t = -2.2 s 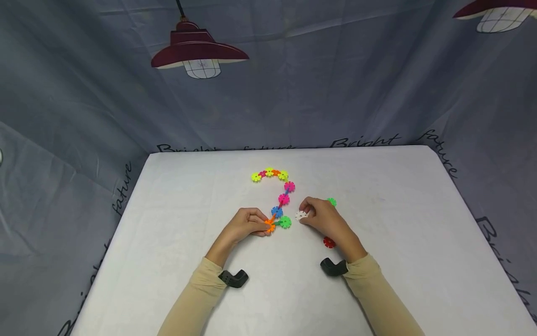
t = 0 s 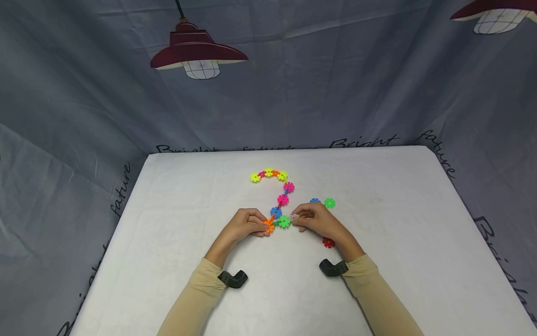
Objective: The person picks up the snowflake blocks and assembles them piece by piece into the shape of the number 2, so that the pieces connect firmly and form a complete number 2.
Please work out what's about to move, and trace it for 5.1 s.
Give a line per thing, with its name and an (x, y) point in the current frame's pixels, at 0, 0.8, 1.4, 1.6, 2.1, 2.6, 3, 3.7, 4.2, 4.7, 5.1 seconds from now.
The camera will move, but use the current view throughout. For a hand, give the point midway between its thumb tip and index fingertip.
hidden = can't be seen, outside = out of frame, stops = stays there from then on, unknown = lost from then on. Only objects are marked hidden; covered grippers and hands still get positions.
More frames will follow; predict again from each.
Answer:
green snowflake block: (330, 203) (330, 203) (330, 203) (330, 203) (330, 203) (330, 203) (330, 203) (329, 202) (321, 208) (304, 219) (302, 219)
right hand: (296, 221) (294, 219) (293, 219) (294, 219) (297, 220) (295, 222) (295, 223) (332, 201) (330, 207) (311, 216) (307, 216)

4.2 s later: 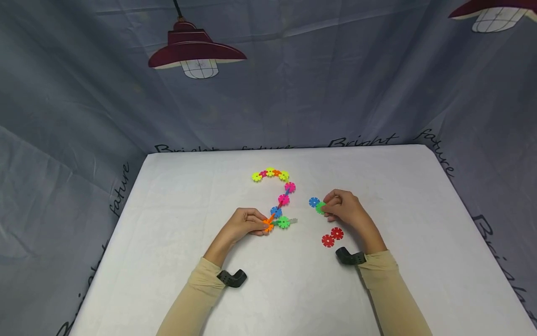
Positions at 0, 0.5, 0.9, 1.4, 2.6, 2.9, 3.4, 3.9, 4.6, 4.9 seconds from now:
green snowflake block: (321, 207) (304, 219) (301, 219) stops
blue snowflake block: (314, 202) (314, 202) (314, 202) (314, 202) (314, 202) (314, 202) (314, 204) (311, 216) stops
right hand: (329, 206) (310, 216) (307, 216) (305, 214) (304, 215) (311, 208) (320, 205) (318, 217) (313, 220) (313, 220)

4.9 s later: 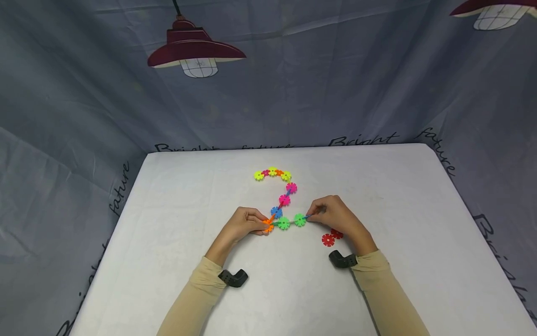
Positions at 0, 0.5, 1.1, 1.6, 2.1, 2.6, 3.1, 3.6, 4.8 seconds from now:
red snowflake block: (336, 233) (336, 233) (337, 231) (332, 222) (319, 212) (317, 213) (322, 217) (318, 218) (316, 218)
right hand: (313, 219) (313, 220) (340, 233) (336, 223) (325, 208) (323, 210) (327, 214) (324, 215) (322, 214)

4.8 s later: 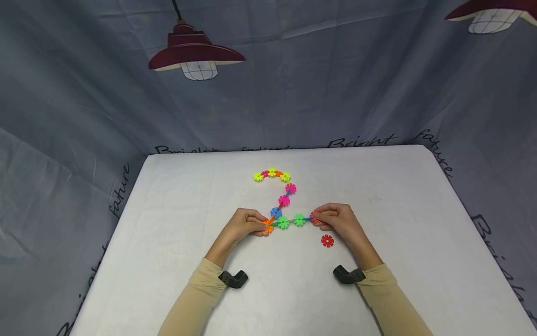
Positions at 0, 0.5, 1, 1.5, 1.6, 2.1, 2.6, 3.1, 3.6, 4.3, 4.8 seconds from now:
red snowflake block: (327, 241) (327, 241) (326, 240) (331, 219) (330, 217) (327, 217) (325, 216) (326, 217) stops
right hand: (321, 214) (329, 219) (333, 241) (338, 222) (337, 220) (333, 220) (330, 219) (331, 221) stops

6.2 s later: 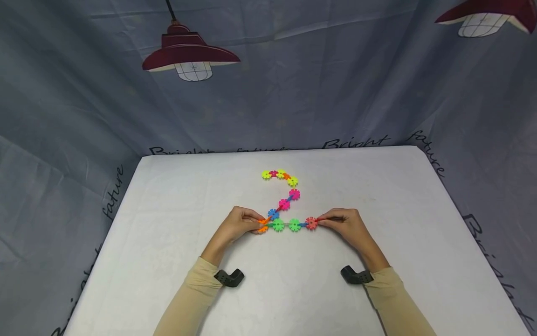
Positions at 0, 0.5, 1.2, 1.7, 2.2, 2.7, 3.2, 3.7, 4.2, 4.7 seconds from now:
red snowflake block: (311, 223) (310, 228) (311, 225) (312, 226) (312, 225) (312, 223) (313, 222) (312, 224) (313, 225) (321, 229)
red snowflake block: (320, 220) (319, 223) (320, 222) (321, 223) (322, 222) (321, 220) (321, 219) (321, 221) (321, 223) (329, 227)
left hand: (268, 224) (268, 224) (268, 224) (311, 226) (314, 226) (314, 224) (314, 222) (312, 222) (274, 223) (283, 226)
right hand: (325, 222) (324, 225) (325, 226) (326, 225) (326, 225) (327, 224) (327, 222) (324, 224) (325, 226) (333, 230)

